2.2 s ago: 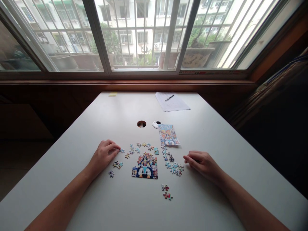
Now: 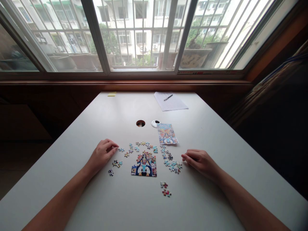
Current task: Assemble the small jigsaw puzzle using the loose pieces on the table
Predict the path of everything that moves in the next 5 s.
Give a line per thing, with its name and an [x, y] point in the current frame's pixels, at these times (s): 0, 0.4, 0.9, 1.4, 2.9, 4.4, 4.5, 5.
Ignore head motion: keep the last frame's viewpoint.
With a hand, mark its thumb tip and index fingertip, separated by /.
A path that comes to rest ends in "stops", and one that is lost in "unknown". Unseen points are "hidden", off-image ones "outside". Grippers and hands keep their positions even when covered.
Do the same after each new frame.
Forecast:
left hand: [117, 148]/[118, 148] [117, 148]/[118, 149] [117, 148]/[118, 149] [117, 148]/[118, 150] [117, 148]/[118, 150] [105, 165]/[110, 162] [104, 167]/[111, 163] [107, 171]/[112, 168]

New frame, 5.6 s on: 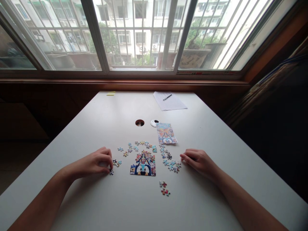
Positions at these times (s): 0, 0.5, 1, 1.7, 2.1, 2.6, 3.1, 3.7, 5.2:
dark blue puzzle piece: [111, 172] [112, 172] [115, 169] [115, 168] [115, 167] [116, 167] [121, 164] [126, 161] [133, 161]
black and yellow puzzle piece: [115, 162] [116, 161] [118, 160] [119, 159] [120, 158] [120, 158] hidden hidden hidden
left hand: [111, 171]/[113, 171] [111, 170]/[112, 170] [113, 166]/[115, 168] [113, 165]/[115, 166] [113, 165]/[115, 166] [114, 164]/[115, 167] [120, 163]/[120, 167] [123, 161]/[123, 162] [131, 160]/[132, 161]

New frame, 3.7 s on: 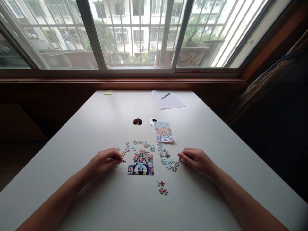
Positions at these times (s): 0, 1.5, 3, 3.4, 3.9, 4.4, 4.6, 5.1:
dark blue puzzle piece: [123, 160] [129, 161] [131, 161] [131, 162] stops
left hand: [120, 160]/[120, 161] [128, 159]/[130, 161] [129, 173]/[135, 161] [128, 174]/[134, 161] [126, 174]/[134, 165] [123, 170]/[131, 164] [124, 172]/[133, 165] [125, 171]/[132, 167]

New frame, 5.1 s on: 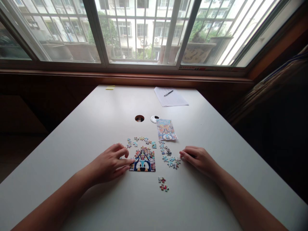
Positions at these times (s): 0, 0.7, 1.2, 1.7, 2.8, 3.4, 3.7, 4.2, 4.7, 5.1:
left hand: [126, 166]/[134, 163] [118, 152]/[122, 152] [119, 154]/[122, 154] [119, 155]/[122, 156] [120, 157]/[125, 158] [122, 160]/[127, 160] [122, 159]/[128, 159] [120, 160]/[127, 161] [113, 148]/[119, 148] [106, 142]/[109, 145]

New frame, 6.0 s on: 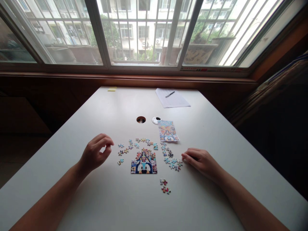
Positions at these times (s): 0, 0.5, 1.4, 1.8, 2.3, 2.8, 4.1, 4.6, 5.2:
left hand: [109, 145]/[112, 148] [107, 145]/[109, 151] [109, 144]/[110, 152] [110, 145]/[111, 153] [112, 145]/[111, 154] [117, 150]/[115, 158] [116, 151]/[115, 161] stops
right hand: [184, 155]/[185, 162] [184, 155]/[185, 162] [184, 156]/[185, 163] [184, 156]/[184, 162] [180, 160]/[175, 157] [173, 163]/[167, 156] [172, 166]/[165, 159] [172, 167]/[164, 161] [171, 170]/[163, 162]

